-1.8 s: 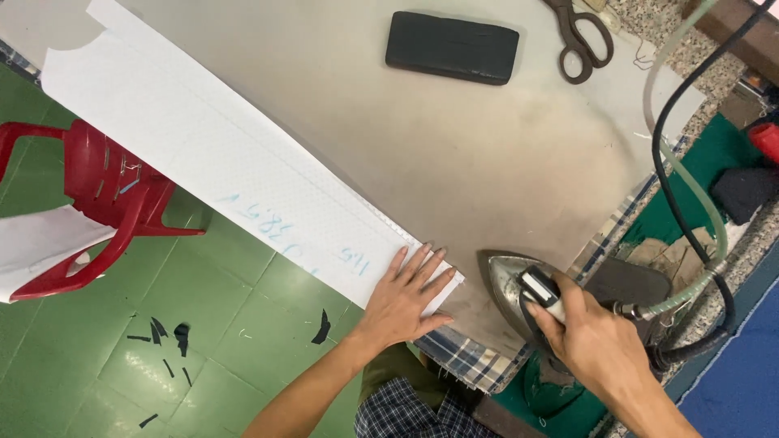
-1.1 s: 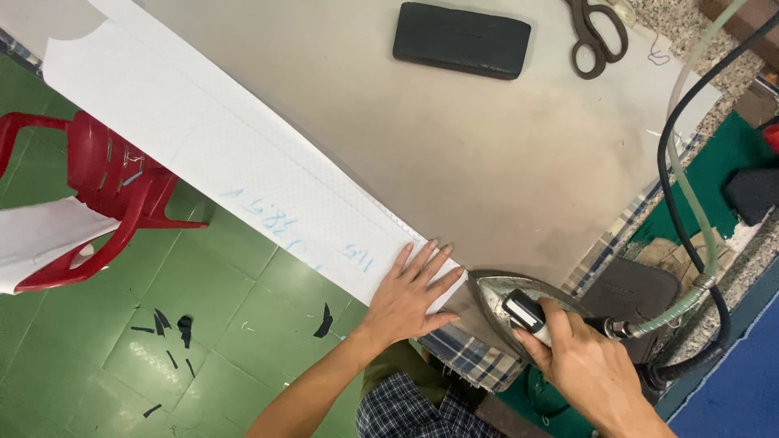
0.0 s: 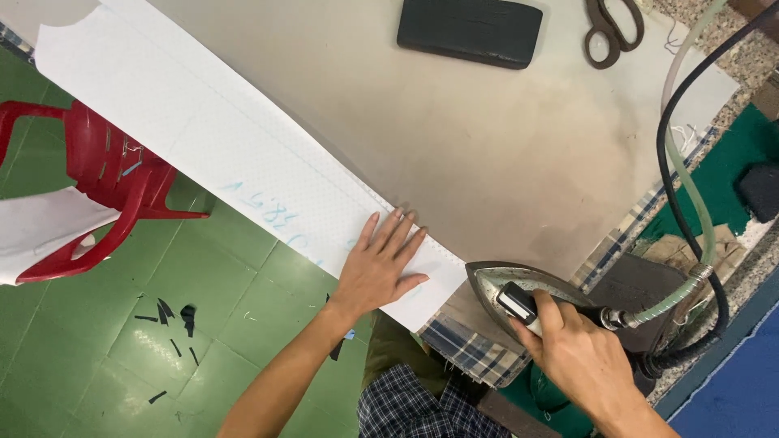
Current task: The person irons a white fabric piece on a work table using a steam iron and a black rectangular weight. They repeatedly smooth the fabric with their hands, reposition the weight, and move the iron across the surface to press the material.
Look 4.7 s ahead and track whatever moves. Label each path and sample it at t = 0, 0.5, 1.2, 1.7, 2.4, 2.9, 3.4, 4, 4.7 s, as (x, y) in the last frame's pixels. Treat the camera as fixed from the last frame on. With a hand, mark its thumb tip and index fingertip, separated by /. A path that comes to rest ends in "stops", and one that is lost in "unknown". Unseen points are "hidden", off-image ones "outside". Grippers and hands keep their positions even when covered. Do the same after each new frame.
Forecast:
steam iron: (533, 311) (527, 305) (495, 276) (497, 273) (496, 272) (455, 241) (458, 240) (458, 239) (405, 203)
left hand: (431, 278)/(426, 230) (429, 276)/(426, 228) (423, 266)/(417, 221) (375, 227)/(370, 185) (371, 219)/(370, 185) (370, 219)/(367, 184) (329, 187)/(324, 146) (318, 175)/(319, 141) (313, 175)/(313, 138)
right hand: (514, 329)/(541, 294) (508, 324)/(531, 287) (473, 289)/(500, 258) (477, 288)/(504, 256) (478, 285)/(504, 252) (435, 251)/(464, 222) (474, 305)/(481, 255) (446, 254)/(461, 209) (381, 210)/(415, 188)

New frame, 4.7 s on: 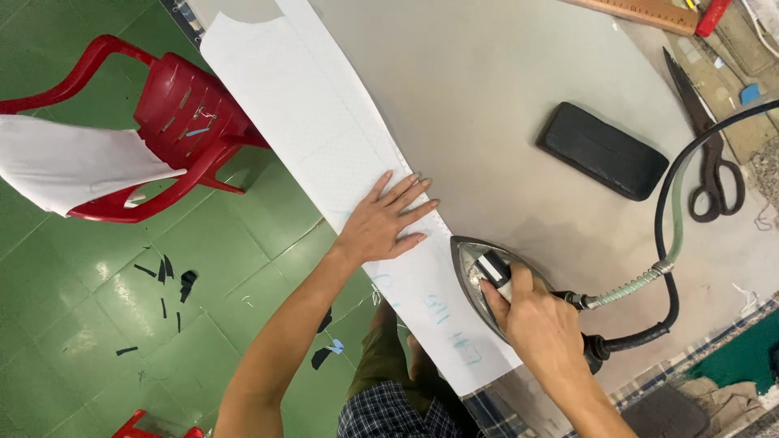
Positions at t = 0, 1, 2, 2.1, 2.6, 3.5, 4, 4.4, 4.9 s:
steam iron: (506, 290) (509, 293) (507, 292) (505, 291) (504, 292) (488, 266) (488, 260) (487, 260) (478, 250)
left hand: (426, 233)/(438, 202) (391, 175)/(401, 144) (410, 184)/(411, 137) (427, 205)/(435, 161) (396, 199)/(410, 164) (399, 191)/(411, 161) (380, 169)/(392, 137) stops
right hand: (484, 289)/(520, 280) (535, 352)/(530, 324) (486, 296)/(509, 261) (485, 296)/(508, 262) (488, 301)/(514, 268) (471, 268)/(497, 240) (469, 264)/(495, 237) (468, 263)/(494, 236) (462, 251)/(488, 224)

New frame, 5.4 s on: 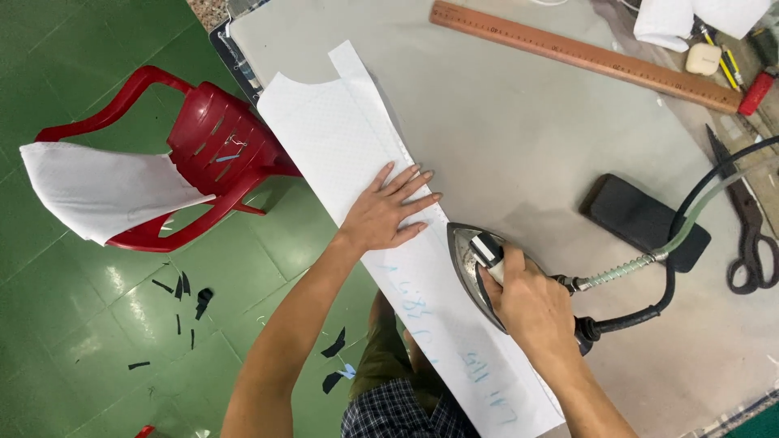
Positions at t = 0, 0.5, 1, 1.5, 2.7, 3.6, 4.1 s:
steam iron: (502, 275) (500, 276) (499, 276) (482, 251) (478, 235) stops
black rectangular weight: (644, 223) (644, 223) (644, 223) (644, 223) (645, 219) (550, 399) (519, 339)
left hand: (427, 226)/(441, 197) (402, 188)/(416, 158) (405, 186)/(418, 157) (405, 187)/(417, 157) stops
right hand: (483, 276)/(509, 261) (483, 273)/(507, 247) (482, 275)/(511, 248) (463, 245)/(495, 225) (619, 243)/(660, 214) (537, 429)/(559, 402) (509, 368)/(526, 339)

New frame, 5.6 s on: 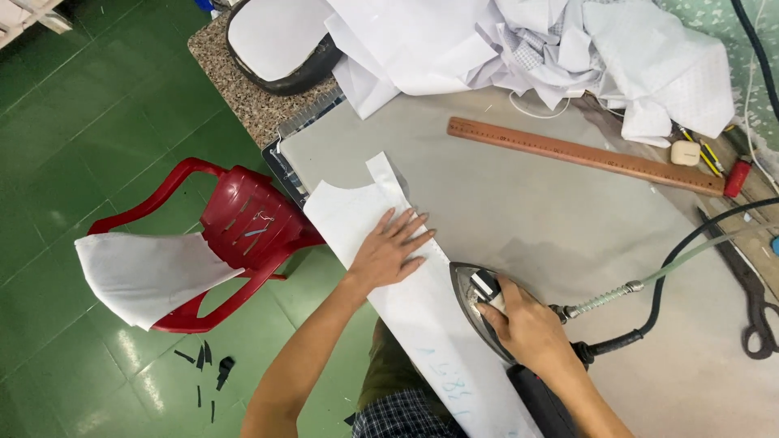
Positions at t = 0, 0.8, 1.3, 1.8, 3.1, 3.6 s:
steam iron: (499, 311) (501, 314) (478, 280) stops
left hand: (425, 260)/(434, 232) (411, 239)/(421, 214) (411, 238)/(420, 213) (396, 229)/(390, 211) (376, 201)/(359, 169) (413, 232)/(423, 205)
right hand: (482, 308)/(498, 276) (480, 315)/(504, 285) (456, 273)/(485, 260) (480, 317)/(491, 280) (459, 277)/(479, 263) (455, 274)/(478, 255)

